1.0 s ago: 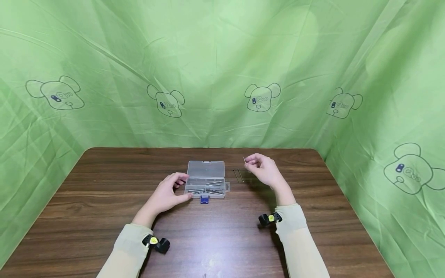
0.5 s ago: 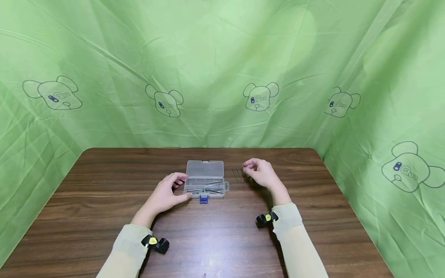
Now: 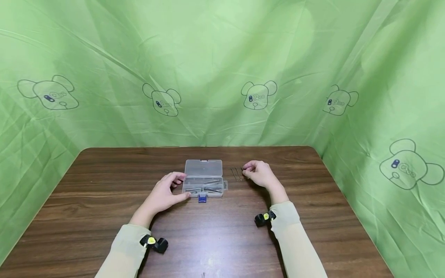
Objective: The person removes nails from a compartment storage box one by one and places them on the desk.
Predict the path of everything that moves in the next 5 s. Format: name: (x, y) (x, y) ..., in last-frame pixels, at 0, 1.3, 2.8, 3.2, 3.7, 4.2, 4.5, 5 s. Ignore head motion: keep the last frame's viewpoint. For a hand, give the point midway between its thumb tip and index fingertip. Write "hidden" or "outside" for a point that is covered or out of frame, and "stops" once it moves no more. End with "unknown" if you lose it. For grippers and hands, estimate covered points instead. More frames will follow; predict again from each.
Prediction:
right hand: (243, 171) (242, 172) (225, 168) (215, 170) (210, 177) (210, 181) stops

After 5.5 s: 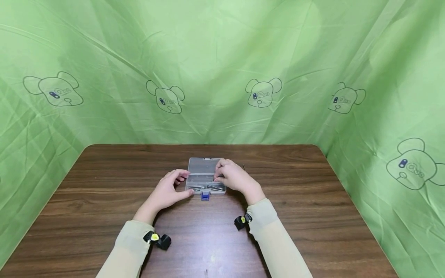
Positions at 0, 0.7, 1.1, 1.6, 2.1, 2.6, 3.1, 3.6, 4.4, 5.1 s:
thin metal nail: hidden hidden hidden (214, 181) (213, 175) (216, 166) (225, 161) (231, 158) (252, 160) (251, 169)
right hand: (214, 182) (217, 177) (215, 181) (213, 182) (214, 175) (216, 168) (225, 164) (233, 160) (253, 163) (252, 170)

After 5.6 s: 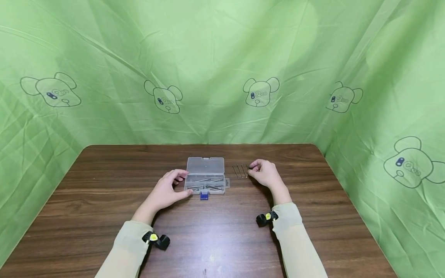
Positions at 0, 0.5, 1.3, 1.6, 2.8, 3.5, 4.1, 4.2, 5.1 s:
right hand: (249, 170) (249, 170) (249, 169) (245, 166) (206, 172) (203, 177) (201, 180) stops

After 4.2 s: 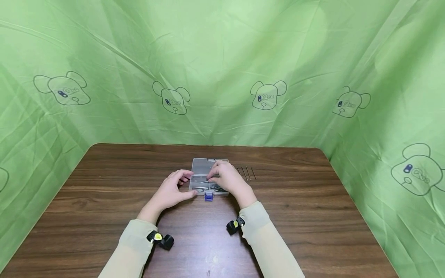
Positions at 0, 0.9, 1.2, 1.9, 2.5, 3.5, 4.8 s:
thin metal nail: hidden (208, 183) (209, 182) (208, 177) (212, 173) (233, 159) (263, 166)
right hand: (206, 181) (207, 183) (207, 183) (208, 178) (212, 174) (235, 164) (263, 168)

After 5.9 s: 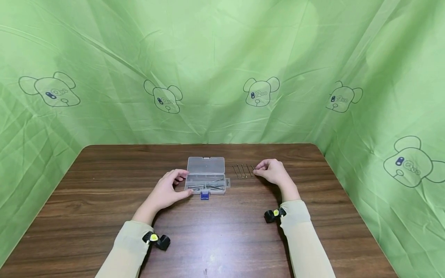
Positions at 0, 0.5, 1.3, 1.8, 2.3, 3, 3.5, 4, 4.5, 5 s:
right hand: (255, 172) (255, 172) (255, 171) (255, 167) (250, 162) (228, 168) (214, 175) (213, 179) stops

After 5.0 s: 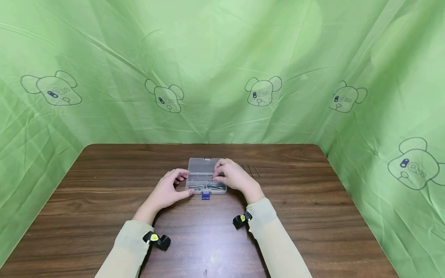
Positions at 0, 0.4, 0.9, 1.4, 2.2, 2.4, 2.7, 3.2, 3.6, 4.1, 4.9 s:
thin metal nail: hidden (213, 180) (213, 180) (212, 173) (221, 162) (224, 161) (227, 158) (249, 152) (263, 153) (265, 158) (264, 168)
right hand: (212, 181) (212, 181) (213, 181) (212, 174) (221, 165) (223, 163) (227, 160) (250, 155) (263, 156) (266, 160) (265, 168)

